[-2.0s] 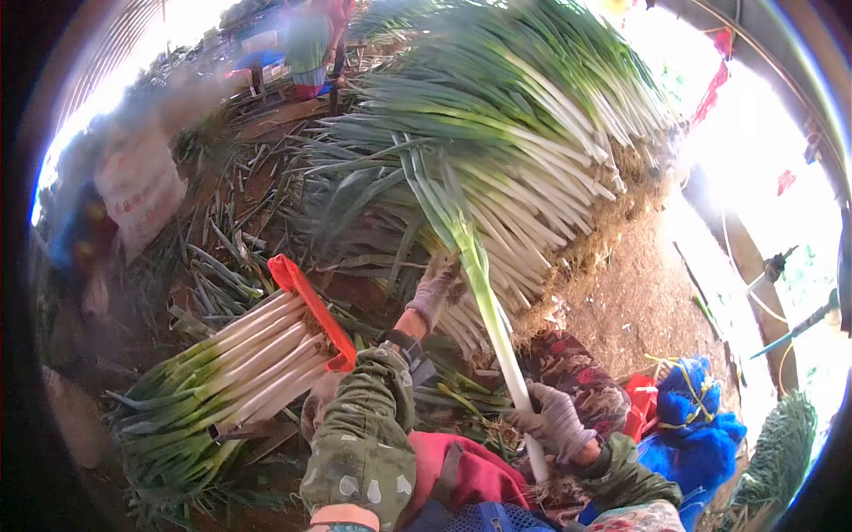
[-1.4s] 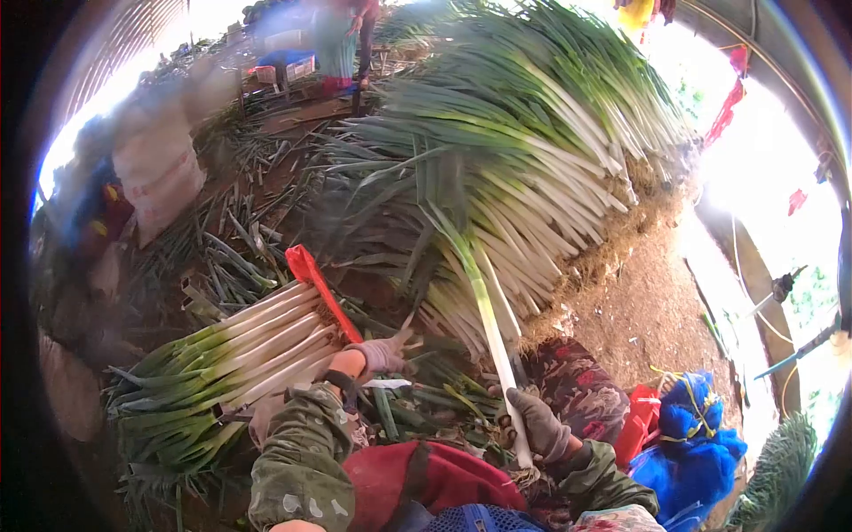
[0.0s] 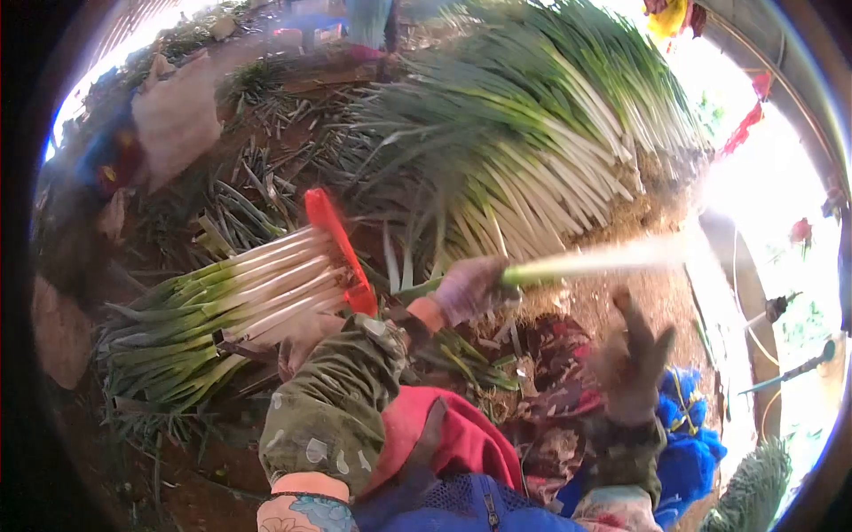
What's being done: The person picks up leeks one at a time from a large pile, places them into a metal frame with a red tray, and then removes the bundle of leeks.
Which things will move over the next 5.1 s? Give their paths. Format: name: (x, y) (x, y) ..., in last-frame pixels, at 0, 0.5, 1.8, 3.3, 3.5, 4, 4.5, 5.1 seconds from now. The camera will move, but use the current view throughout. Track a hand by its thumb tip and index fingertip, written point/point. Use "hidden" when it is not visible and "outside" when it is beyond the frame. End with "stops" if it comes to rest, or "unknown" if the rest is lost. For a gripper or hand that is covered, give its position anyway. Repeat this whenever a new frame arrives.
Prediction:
leek with thick white stalk: (513, 275) (363, 160) hidden (213, 276) (210, 278) (201, 281) (214, 277) (231, 271)
left hand: (510, 288)/(512, 270) (389, 172)/(389, 164) unknown
right hand: (640, 337)/(622, 296) (437, 308)/(432, 294) (471, 271)/(476, 266) (261, 255)/(266, 242) (264, 254)/(270, 242) stops

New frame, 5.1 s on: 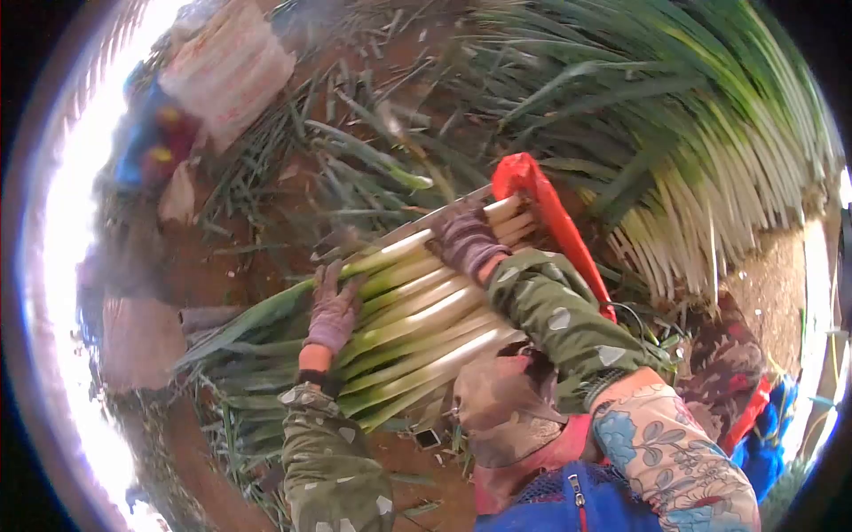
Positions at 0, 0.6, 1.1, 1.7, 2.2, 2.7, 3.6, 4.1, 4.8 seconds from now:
leek with thick white stalk: (373, 262) (351, 260) stops
pair of leeks: hidden hidden hidden hidden hidden hidden (763, 111) (738, 92) (750, 167)
left hand: (352, 303)/(361, 278) (351, 295)/(351, 276) (734, 387)/(742, 356) (717, 296)/(716, 287) (721, 275)/(720, 270) (672, 305)/(693, 289) (711, 254)/(702, 248) (696, 245)/(682, 238) (717, 279)/(713, 282)
right hand: (430, 244)/(437, 231) (443, 245)/(431, 213) (730, 315)/(722, 301) (827, 326)/(823, 319) (825, 362)/(817, 349) (698, 374)/(694, 326) (770, 195)/(779, 172) (773, 159)/(780, 148) (741, 305)/(725, 309)

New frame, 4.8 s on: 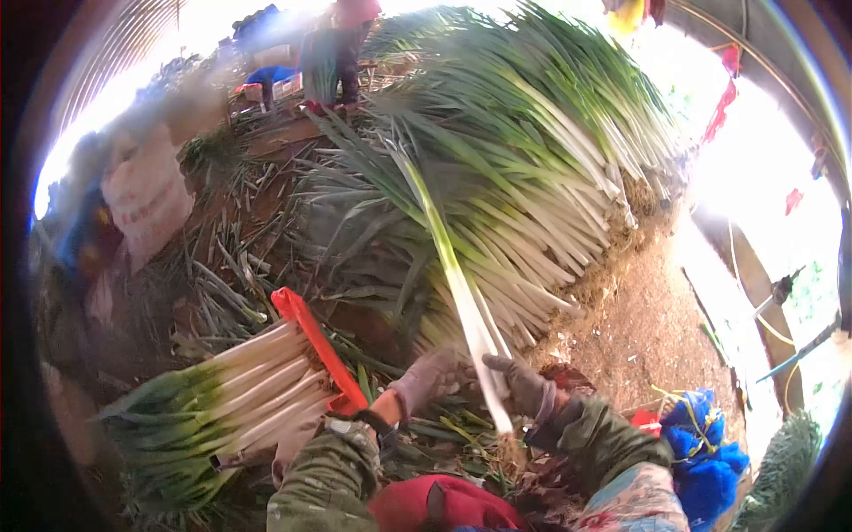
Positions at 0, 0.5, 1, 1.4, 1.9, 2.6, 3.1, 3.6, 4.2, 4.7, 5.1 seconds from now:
pair of leeks: (439, 239) (426, 294) (411, 307) (374, 366) (163, 428) (184, 380) stops
left hand: (448, 347)/(457, 351) (460, 341)/(459, 341) (446, 350)/(446, 340) (377, 310)/(400, 306) (94, 379)/(109, 348) (199, 401)/(190, 374) (198, 385)/(195, 371) (200, 393)/(200, 374) (201, 391)/(204, 377) (210, 379)/(206, 360) (389, 403)/(405, 367)
right hand: (484, 361)/(473, 371) (487, 401)/(462, 404) (446, 410)/(437, 408) (481, 528)/(469, 499) (407, 456)/(377, 418) (279, 349)/(270, 337) (271, 364)/(264, 339) (257, 380)/(251, 352) (256, 381)/(251, 352) (368, 399)/(363, 372) (563, 351)/(555, 353)

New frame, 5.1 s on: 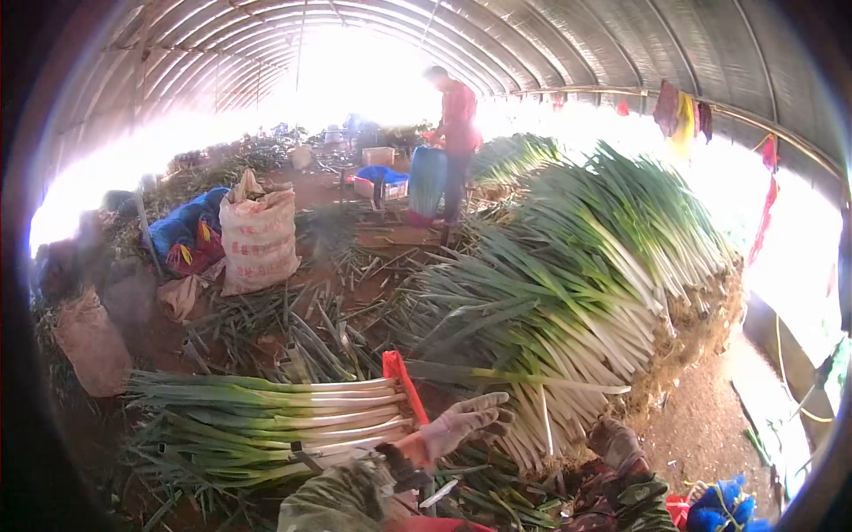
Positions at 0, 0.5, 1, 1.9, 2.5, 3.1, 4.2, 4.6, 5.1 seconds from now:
left hand: (489, 412)/(500, 399) (484, 394)/(491, 391) (470, 402)/(476, 394) (501, 431)/(506, 433) (467, 403)/(477, 398) (491, 455)/(495, 456) (488, 404)/(491, 399) (494, 398)/(498, 394) (498, 405)/(502, 400)
right hand: (606, 420)/(600, 421) (618, 447)/(611, 448) (421, 418)/(419, 390) (486, 412)/(480, 407) (470, 407)/(464, 395) (450, 429)/(448, 423) (552, 401)/(557, 389) (568, 379)/(580, 359) (553, 388)/(554, 373)

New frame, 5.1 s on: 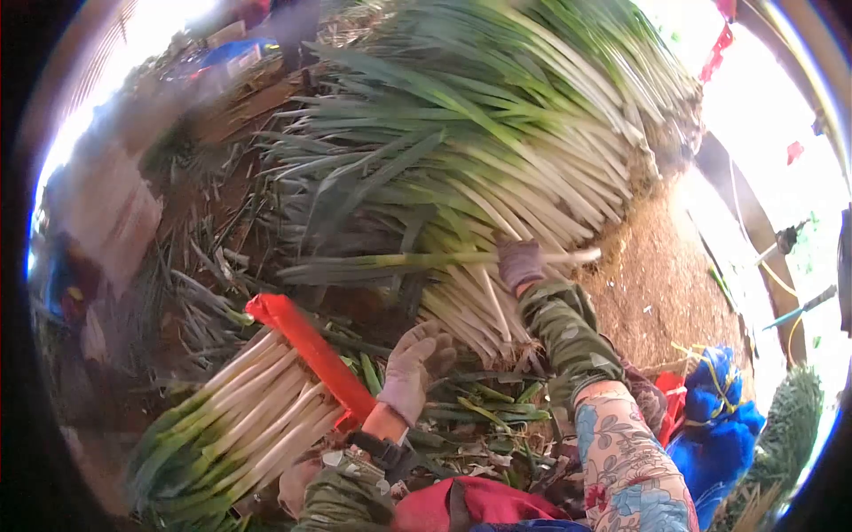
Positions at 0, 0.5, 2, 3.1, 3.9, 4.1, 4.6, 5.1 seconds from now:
leek with long green leaves: (439, 259) (423, 217) (400, 495) (200, 457) (211, 438) (211, 438) hidden hidden
leek with curved white stalk: hidden hidden hidden hidden hidden hidden (534, 120) (547, 105)
left hand: (428, 340)/(431, 327) (424, 374)/(431, 358) (222, 362)/(251, 319) (206, 457)/(196, 442) (198, 441)/(193, 433) (200, 433)/(194, 426) (440, 416)/(439, 387) (384, 328)/(382, 311)
right hand: (498, 259)/(494, 236) (475, 251)/(477, 233) outside (263, 384)/(253, 373) (256, 399)/(248, 386) (256, 412)/(241, 388) (492, 255)/(493, 235) (544, 150)/(554, 127)

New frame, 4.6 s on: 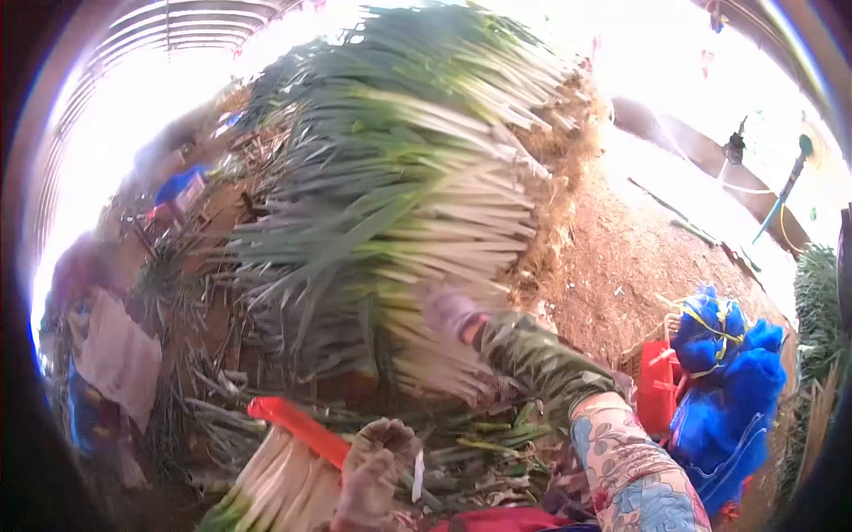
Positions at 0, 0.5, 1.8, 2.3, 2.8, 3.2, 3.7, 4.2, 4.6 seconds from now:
leek with curved white stalk: (406, 190) (420, 167) (326, 444) (388, 494) outside outside outside outside (258, 516)
left hand: (374, 451)/(372, 431) (347, 400)/(343, 387) (336, 417)/(344, 418) (407, 464)/(408, 434) (207, 507)/(198, 493) outside outside/(233, 530) stops
right hand: (413, 315)/(410, 298) (438, 205)/(440, 180) (438, 517)/(427, 531) (516, 528)/outside outside (279, 498)/(268, 492) (290, 500)/(268, 487) stops

